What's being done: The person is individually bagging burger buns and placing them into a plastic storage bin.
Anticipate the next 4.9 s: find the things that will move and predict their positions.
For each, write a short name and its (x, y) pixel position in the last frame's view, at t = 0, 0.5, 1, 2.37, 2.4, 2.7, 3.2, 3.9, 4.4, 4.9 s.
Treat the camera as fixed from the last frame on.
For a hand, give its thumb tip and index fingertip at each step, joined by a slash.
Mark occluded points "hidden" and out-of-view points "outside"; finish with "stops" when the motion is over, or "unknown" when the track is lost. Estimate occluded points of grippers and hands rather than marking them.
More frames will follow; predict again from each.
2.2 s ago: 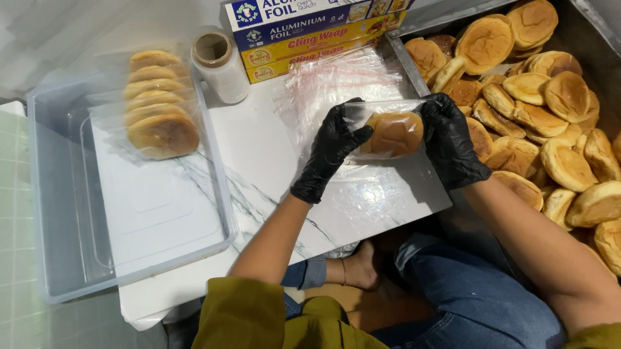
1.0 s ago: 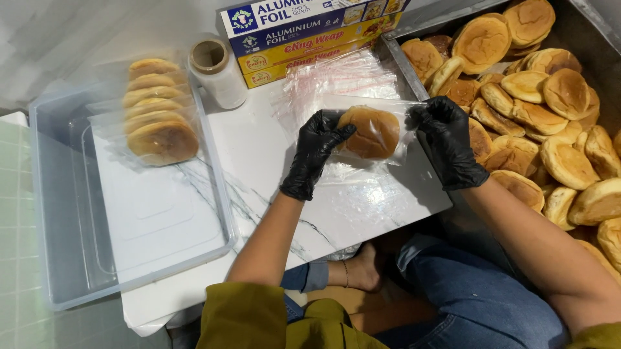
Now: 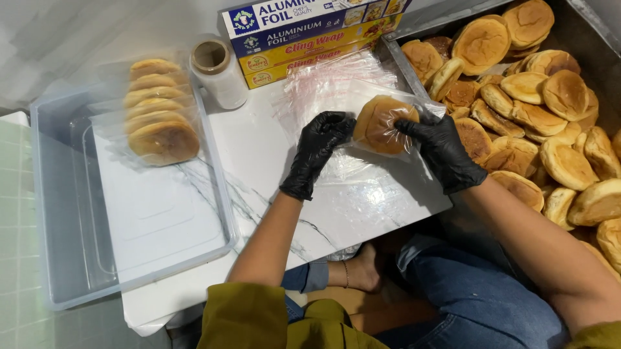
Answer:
burger bun in clear plastic bag: (386, 125) (386, 124) (379, 133) (374, 141) (374, 141) (373, 141) (376, 141) (364, 133) (361, 130) (360, 127)
left hand: (357, 123)/(349, 113) (348, 123)/(347, 121) (345, 117)/(342, 127) (336, 105)/(329, 101) (333, 104)/(327, 100) (348, 108)/(340, 109) (375, 137)/(364, 113) (357, 126)/(346, 109) (349, 125)/(339, 109) (349, 124)/(338, 107)
right hand: (387, 122)/(395, 103) (392, 124)/(400, 106) (381, 131)/(388, 110) (374, 140)/(381, 119) (374, 140)/(382, 119) (374, 141)/(381, 120) (376, 139)/(384, 121) (389, 120)/(396, 109) (390, 125)/(393, 124) (392, 120)/(393, 119)

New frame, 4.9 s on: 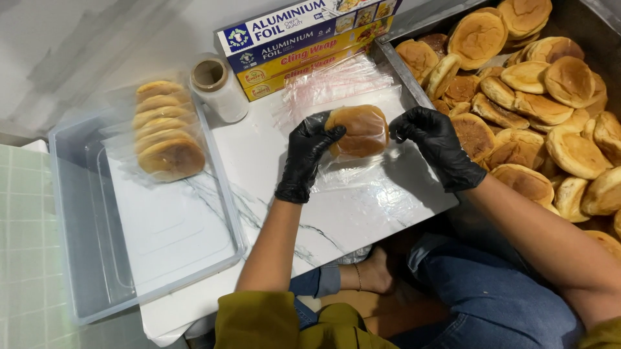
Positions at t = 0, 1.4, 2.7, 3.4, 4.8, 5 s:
burger bun in clear plastic bag: (358, 132) (369, 146) (379, 129) (373, 138) (365, 179) (362, 177)
left hand: (346, 130)/(335, 114) (359, 143)/(348, 125) (348, 130)/(342, 126) (339, 117)/(332, 110) (368, 187)/(365, 161) (364, 182)/(359, 158)
right hand: (389, 122)/(390, 121) (384, 135)/(386, 116) (385, 119)/(395, 110) (378, 124)/(392, 123) (367, 154)/(373, 146) (379, 140)/(383, 135)

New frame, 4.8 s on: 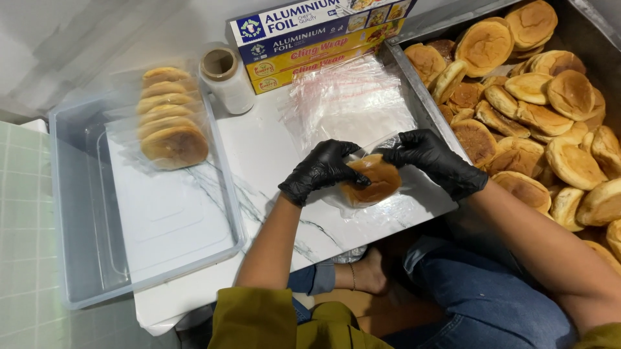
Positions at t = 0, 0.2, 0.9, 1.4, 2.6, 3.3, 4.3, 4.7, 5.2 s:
burger bun in clear plastic bag: (371, 179) (367, 177) (348, 175) (150, 158) (175, 157) (177, 158) (182, 156) stops
empty clear plastic bag: hidden hidden (354, 139) (354, 139) (354, 139) (354, 139) (354, 139) (365, 132) (362, 130)
left hand: (374, 187)/(371, 162) (369, 182)/(365, 158) (343, 176)/(344, 165) (146, 167)/(134, 146) (174, 157)/(157, 133) (177, 165)/(167, 169) (350, 147)/(346, 134) (362, 131)/(353, 99) (352, 128)/(359, 105)
right hand: (374, 154)/(380, 147) (386, 141)/(390, 136) (401, 148)/(393, 138) (400, 158)/(391, 147) (395, 163)/(384, 157) (394, 154)/(384, 155) (389, 150)/(387, 150) (390, 152)/(387, 151) (398, 131)/(396, 120)

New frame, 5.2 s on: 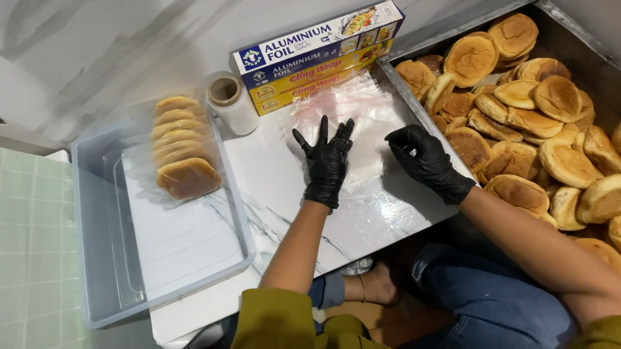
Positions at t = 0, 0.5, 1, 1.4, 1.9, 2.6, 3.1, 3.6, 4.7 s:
empty clear plastic bag: (359, 143) (366, 141) (370, 157) (373, 176) (374, 167) (376, 143) (375, 137) (379, 141) (374, 163)
left hand: (349, 143)/(354, 121) (357, 141)/(361, 130) (361, 142)/(329, 104) (366, 141)/(346, 113) (367, 152)/(360, 142) (380, 155)/(383, 130) (336, 123)/(352, 119) (354, 133)/(354, 133) (360, 142)/(356, 135)
right hand: (392, 143)/(389, 133) (393, 134)/(410, 97) (386, 144)/(385, 133) (386, 143)/(388, 136) (395, 135)/(397, 130) (376, 174)/(371, 131) (394, 141)/(384, 114) (400, 126)/(401, 120) (394, 134)/(398, 124)

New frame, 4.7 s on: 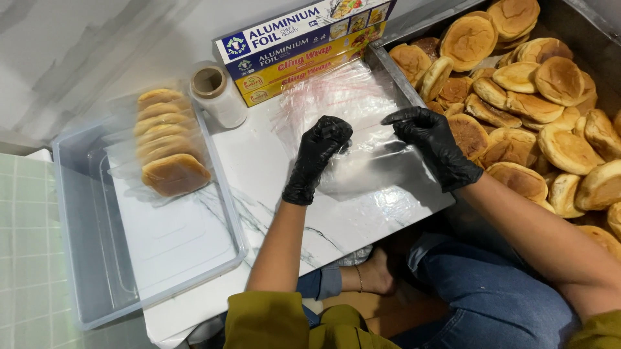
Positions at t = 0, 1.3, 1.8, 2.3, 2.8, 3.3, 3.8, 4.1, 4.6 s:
empty clear plastic bag: (367, 153) (358, 156) (372, 144) (370, 143) (370, 171) (366, 170) (368, 169) (372, 167) (374, 169)
golden burger bun with creased top: (559, 81) (559, 81) (559, 81) (559, 81) (559, 81) (559, 81) (559, 81) (559, 81) (546, 63)
left hand: (351, 132)/(347, 125) (323, 115)/(334, 120) (346, 132)/(346, 129) (341, 143)/(343, 130) (347, 136)/(356, 121) (349, 137)/(341, 139) (344, 144)/(338, 140) (338, 141)/(334, 135) (343, 143)/(342, 144)
right hand: (386, 123)/(390, 112) (388, 129)/(389, 129) (412, 103)/(411, 106) (411, 108)/(414, 118) (395, 128)/(394, 137) (395, 129)/(392, 133) (395, 131)/(396, 138) (395, 129)/(393, 131) (511, 63)/(532, 41)

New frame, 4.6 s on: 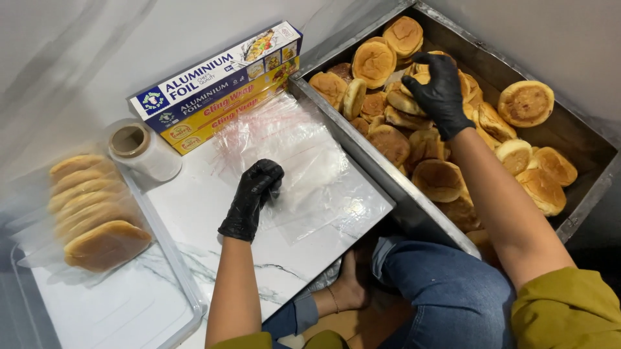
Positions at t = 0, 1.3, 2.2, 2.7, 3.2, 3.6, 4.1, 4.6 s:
empty clear plastic bag: (309, 194) (298, 202) stops
golden burger bun with creased top: (434, 73) (389, 73) (287, 155) (295, 156) (296, 160) stops
left hand: (278, 173)/(277, 174) (263, 173)/(286, 171) (277, 160)/(277, 157) (307, 167)/(292, 157) (306, 169)/(295, 162) (311, 175)/(298, 166) (312, 176)/(301, 165) (306, 166)/(301, 162)
right hand: (405, 77)/(415, 58) (383, 77)/(392, 62) (327, 137)/(317, 111) (302, 159)/(305, 125) (305, 165)/(307, 122) (306, 166)/(303, 129) (301, 174)/(292, 141) (304, 180)/(295, 138)

